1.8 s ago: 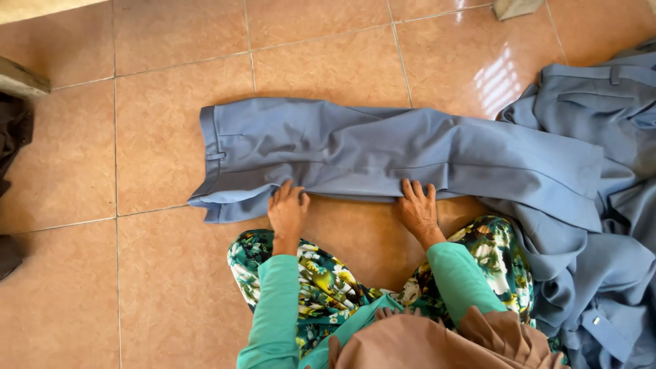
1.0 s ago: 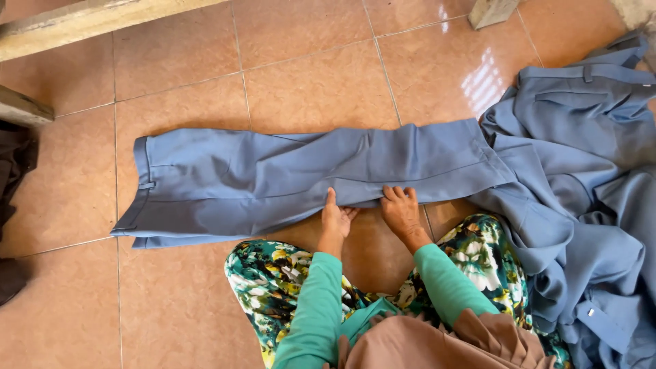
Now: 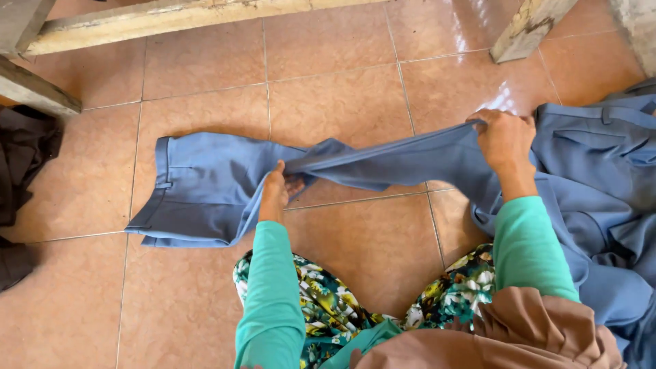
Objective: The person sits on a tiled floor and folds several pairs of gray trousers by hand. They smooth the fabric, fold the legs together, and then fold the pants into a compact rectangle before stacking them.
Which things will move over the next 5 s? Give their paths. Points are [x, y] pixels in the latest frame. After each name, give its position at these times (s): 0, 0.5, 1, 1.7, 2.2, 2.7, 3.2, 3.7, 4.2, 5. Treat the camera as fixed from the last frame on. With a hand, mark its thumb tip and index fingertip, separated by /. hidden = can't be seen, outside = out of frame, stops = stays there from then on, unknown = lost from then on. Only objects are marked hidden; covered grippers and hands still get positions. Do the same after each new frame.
blue-gray trousers: [302, 172] [291, 193] [290, 194] [357, 198] [337, 202] [321, 202] [330, 202] [411, 198] [359, 196] [358, 197]
left hand: [279, 163]/[286, 174] [262, 214]/[250, 232] [316, 228]/[311, 210] [400, 238]/[396, 221] [360, 206]/[372, 206] [319, 222]/[312, 210] [335, 233]/[331, 215] [409, 212]/[403, 201] [282, 219]/[301, 227] [314, 230]/[285, 224]
right hand: [479, 129]/[471, 125] [435, 230]/[421, 229] [423, 217]/[444, 209] [518, 192]/[516, 191] [391, 205]/[390, 192] [429, 217]/[440, 204] [443, 208]/[448, 194] [474, 185]/[474, 167] [338, 216]/[341, 200] [379, 250]/[393, 222]

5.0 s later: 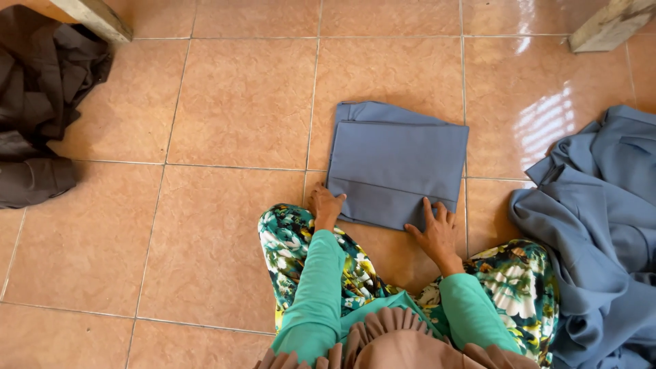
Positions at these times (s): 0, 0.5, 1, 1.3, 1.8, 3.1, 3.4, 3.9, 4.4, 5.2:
blue-gray trousers: [398, 167] [392, 170] [340, 160] [380, 150] [377, 156] [183, 220] [204, 235] [198, 234] stops
left hand: [344, 195]/[315, 184] [357, 197]/[352, 195] [381, 138]/[359, 126] [411, 197]/[411, 213] [389, 200]/[372, 207] [199, 276]/[190, 274] [218, 284]/[202, 288] [186, 248]/[159, 251] [269, 171]/[241, 157] [530, 187]/[520, 161]
right hand: [407, 225]/[427, 200] [417, 230]/[425, 198] [394, 210]/[397, 220] [412, 208]/[410, 207] [408, 201]/[411, 203] [234, 177]/[249, 168] [254, 200]/[265, 192] [266, 182]/[270, 163] [289, 173]/[292, 147] [556, 186]/[585, 172]

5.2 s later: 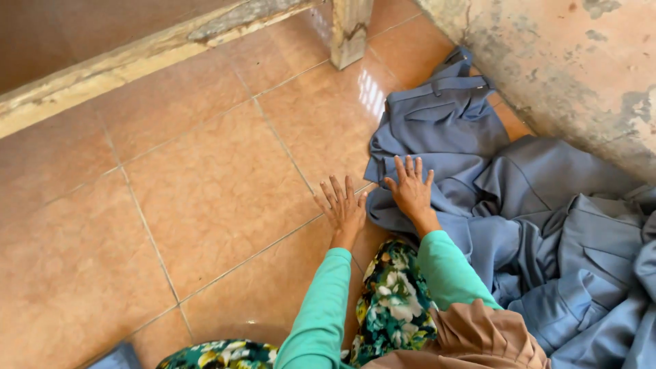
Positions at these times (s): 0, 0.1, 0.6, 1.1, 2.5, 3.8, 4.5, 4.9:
blue-gray trousers: [441, 164] [441, 164] [427, 166] [425, 174] [376, 194] [302, 226] [294, 234] [295, 238]
left hand: [367, 194]/[348, 177] [385, 185]/[368, 168] [425, 159]/[414, 151] [387, 123]/[358, 123] [273, 227]/[269, 222] [199, 293]/[195, 297] [155, 312]/[166, 317] [185, 294]/[153, 309]
right hand: [385, 178]/[397, 156] [407, 164]/[419, 145] [440, 141]/[459, 123] [417, 157]/[415, 143] [381, 152]/[384, 148] [225, 270]/[202, 242] [222, 306]/[208, 302] [257, 281]/[241, 291]

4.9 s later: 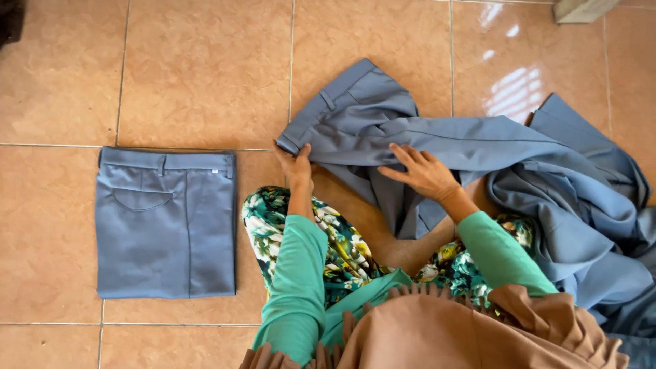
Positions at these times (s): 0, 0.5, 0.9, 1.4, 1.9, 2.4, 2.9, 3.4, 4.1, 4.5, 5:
blue-gray trousers: [430, 154] [420, 140] [415, 138] [407, 138] [419, 116] [392, 133] [365, 118] [358, 123] [343, 110] [313, 117] [309, 107]
left hand: [312, 141]/[275, 138] [296, 105]/[250, 97] [266, 118]/[228, 117] [263, 113]/[222, 116] [293, 68]/[278, 67] [227, 127]/[215, 136] [176, 96]/[149, 114] [333, 132]/[333, 145] [241, 92]/[265, 91] [207, 102]/[231, 95] [188, 119]/[213, 118]
right hand: [403, 166]/[382, 166] [429, 174]/[423, 173] [495, 186]/[496, 182] [443, 177]/[443, 171] [515, 106]/[514, 101] [415, 174]/[406, 167] [387, 146]/[380, 140] [370, 154]/[365, 150] [430, 149]/[437, 146] [308, 179]/[328, 164] [449, 161]/[448, 159]

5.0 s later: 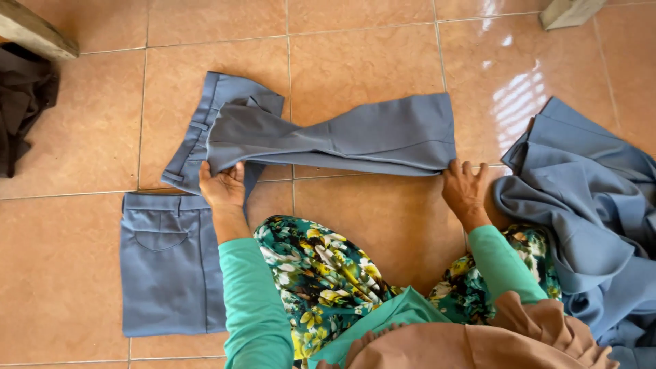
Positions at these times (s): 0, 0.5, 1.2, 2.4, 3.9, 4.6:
blue-gray trousers: [308, 138] [324, 155] [320, 161] [339, 162] [456, 164] [380, 150]
left hand: [198, 161]/[221, 157] [227, 183]/[227, 200] [261, 216]/[230, 199] [337, 205]/[340, 200] [482, 228]/[481, 217] [405, 179]/[406, 167]
right hand: [450, 177]/[448, 174] [468, 182]/[471, 172] [468, 189]/[454, 182] [468, 196]/[485, 182] [653, 140]/outside [494, 185]/[503, 175]

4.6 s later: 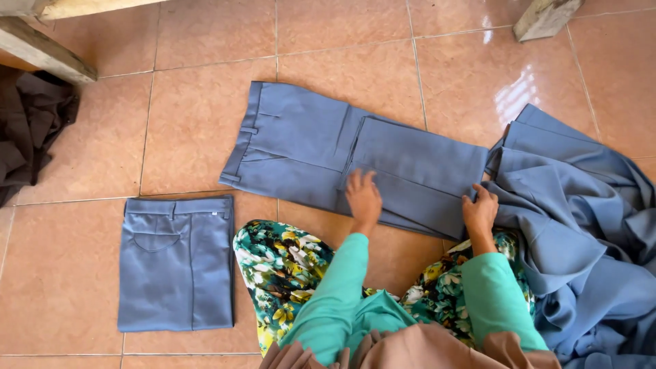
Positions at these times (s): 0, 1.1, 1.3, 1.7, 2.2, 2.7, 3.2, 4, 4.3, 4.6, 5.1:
blue-gray trousers: [354, 162] [400, 175] [385, 174] [384, 187] [390, 183] [362, 187] [327, 174] [349, 179] [360, 190] [323, 179] [125, 270]
left hand: [376, 189]/[377, 177] [412, 242]/[410, 216] [435, 255]/[428, 245] [429, 263]/[431, 259] [342, 207]/[322, 197] [330, 209]/[330, 207] [345, 157]/[337, 140] [366, 218]/[354, 222] [351, 226]/[344, 218] [281, 218]/[281, 203] [135, 334]/[135, 319]
right hand: [464, 195]/[474, 185] [470, 172]/[477, 156] [389, 168]/[395, 147] [388, 223]/[394, 199] [393, 239]/[406, 203] [396, 245]/[388, 208] [376, 219]/[376, 212] [385, 189]/[391, 191] [410, 154]/[417, 155] [364, 120]/[368, 113] [184, 210]/[186, 193]

